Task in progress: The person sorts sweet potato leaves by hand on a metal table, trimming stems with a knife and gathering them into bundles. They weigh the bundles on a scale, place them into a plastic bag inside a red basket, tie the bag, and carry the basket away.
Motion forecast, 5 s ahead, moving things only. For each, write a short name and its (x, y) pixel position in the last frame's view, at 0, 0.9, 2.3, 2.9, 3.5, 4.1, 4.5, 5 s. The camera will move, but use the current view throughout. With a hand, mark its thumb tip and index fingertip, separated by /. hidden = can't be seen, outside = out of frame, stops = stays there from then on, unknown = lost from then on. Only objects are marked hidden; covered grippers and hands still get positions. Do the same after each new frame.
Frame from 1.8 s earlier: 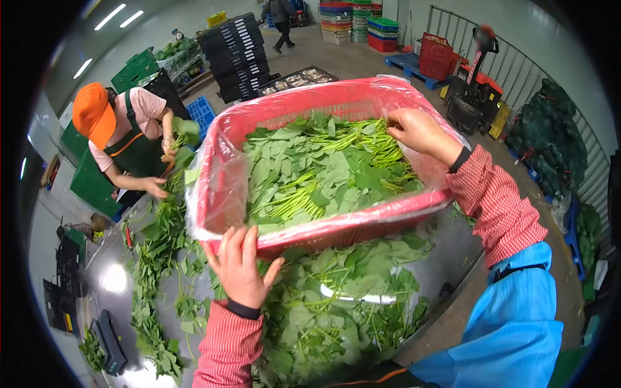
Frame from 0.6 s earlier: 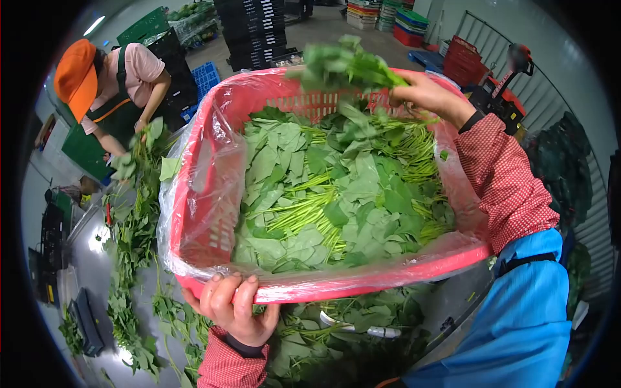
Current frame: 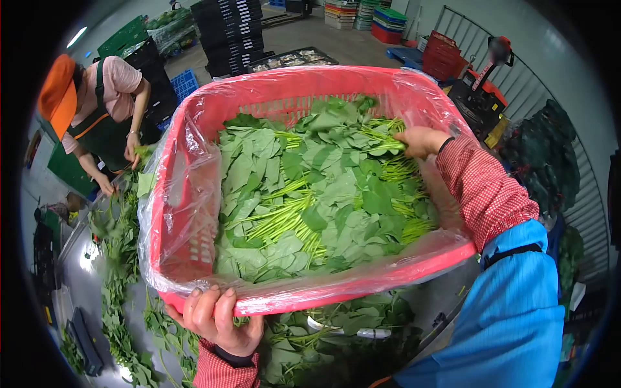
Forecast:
red plastic basket with bag liner: (315, 189) (312, 187) (328, 188) stops
bunch of sweet potato leaves: (357, 131) (357, 135) (139, 283) outside outside outside outside outside
white-handled knife: (355, 332) (355, 332) (355, 332) (355, 332) (345, 364) (303, 379) (344, 339) (318, 348)
left hand: (258, 305)/(232, 292) (252, 303)/(231, 293) outside outside outside outside outside (225, 385)/(234, 369)
right hand: (407, 156)/(395, 140) (410, 165)/(402, 143) outside/(314, 333) outside/(306, 371) (347, 382)/(348, 375) outside (351, 359)/(354, 356) outside/(309, 359)

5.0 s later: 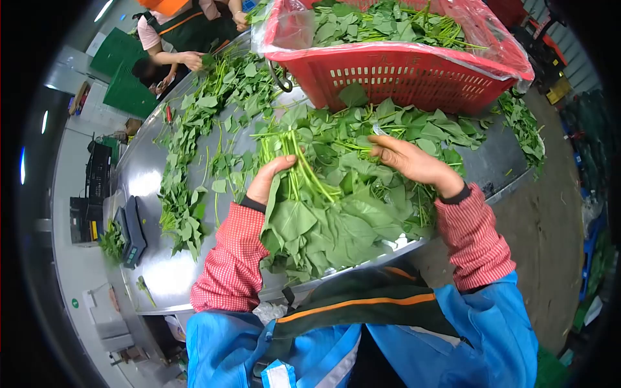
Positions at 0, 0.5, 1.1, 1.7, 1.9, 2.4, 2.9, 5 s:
bunch of sweet potato leaves: (315, 204) (323, 202) (293, 180) (255, 188) (259, 193) (266, 201) (275, 206) hidden
white-handled knife: (382, 135) (410, 154) stops
left hand: (288, 157)/(301, 152) (284, 163)/(300, 164) (313, 226)/(303, 205) (256, 228)/(248, 211) (260, 235)/(259, 222) (266, 246)/(253, 219) (270, 253)/(265, 238) unknown
right hand: (374, 164)/(373, 140) (341, 207)/(328, 201) (301, 216)/(297, 204) (330, 225)/(331, 206) (314, 199)/(319, 176) (327, 154)/(333, 141) (341, 189)/(329, 183) (279, 171)/(277, 163)

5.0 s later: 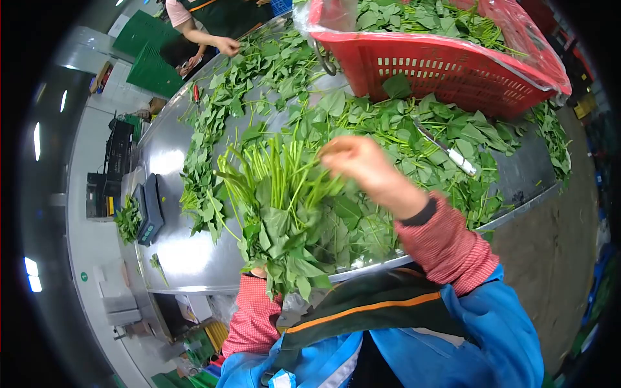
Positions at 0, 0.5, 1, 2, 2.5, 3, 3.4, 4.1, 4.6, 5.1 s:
bunch of sweet potato leaves: hidden hidden (294, 213) (271, 199) (274, 191) (279, 192) (281, 195) (291, 198) (285, 197) (290, 194)
right hand: (325, 157)/(322, 148) (311, 173)/(319, 157) (321, 198)/(314, 184) (376, 139)/(371, 142) (337, 155)/(344, 155) (325, 169)/(335, 154) (333, 204)/(336, 201) (335, 168)/(339, 149) (355, 146)/(362, 155) (352, 175)/(346, 176)

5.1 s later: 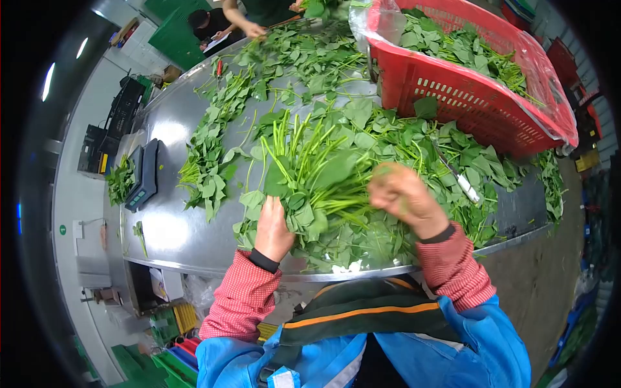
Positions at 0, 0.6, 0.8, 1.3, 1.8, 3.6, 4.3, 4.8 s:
bunch of sweet potato leaves: (310, 184) (330, 180) (312, 187) (326, 190) (323, 204) (324, 200) (332, 193) (321, 195)
left hand: (288, 223)/(284, 190) (288, 221)/(307, 188) (277, 227)/(285, 188) (296, 223)/(312, 193) (296, 239)/(304, 210) (283, 239)/(301, 205) (291, 231)/(307, 190) (303, 227)/(294, 184)
right hand: (387, 176)/(379, 176) (369, 163)/(370, 168) (424, 154)/(429, 157) (346, 183)/(344, 194) (424, 148)/(420, 154) (438, 141)/(428, 142) (392, 140)/(396, 142) (411, 142)/(400, 153)

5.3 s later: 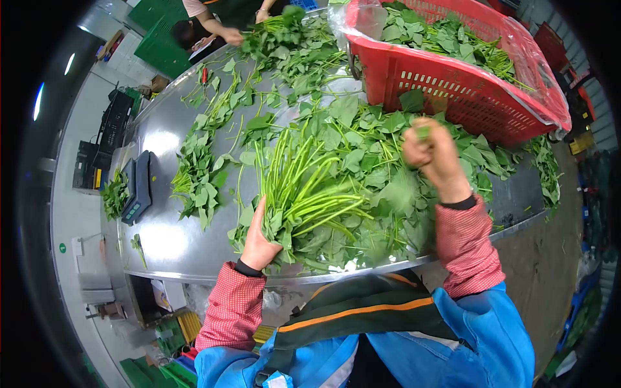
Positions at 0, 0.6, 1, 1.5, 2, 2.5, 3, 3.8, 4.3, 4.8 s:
bunch of sweet potato leaves: (296, 194) (293, 197) (294, 196) (280, 204) (267, 212) (273, 215) (249, 205) (286, 211) (273, 207) (312, 210)
right hand: (405, 135)/(397, 142) (398, 146)/(391, 160) (401, 139)/(413, 167) (315, 178)/(319, 170) (336, 198)/(335, 152) (310, 222)/(293, 201) (353, 177)/(352, 178) (333, 141)/(328, 159) (379, 124)/(380, 133) (326, 152)/(329, 162)

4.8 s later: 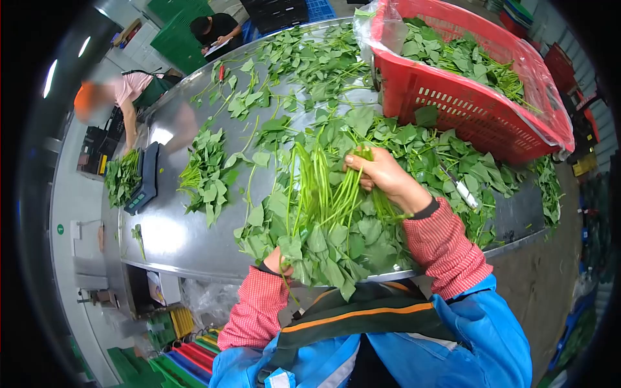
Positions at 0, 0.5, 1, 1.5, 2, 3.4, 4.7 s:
bunch of sweet potato leaves: (325, 213) (284, 201) (342, 209) (352, 210) (361, 209) (371, 123) (329, 194)
left hand: (297, 241)/(303, 234) (283, 218)/(289, 210) (314, 237)/(321, 222) (321, 242)/(327, 225) (328, 252)/(327, 218) (330, 299)/(359, 239) (342, 225)/(350, 219)
right hand: (346, 158)/(348, 168) (426, 117)/(423, 125) (343, 155)/(348, 161) (375, 153)/(360, 152) (364, 160)/(350, 157) (370, 95)/(371, 74) (370, 219)/(366, 211)

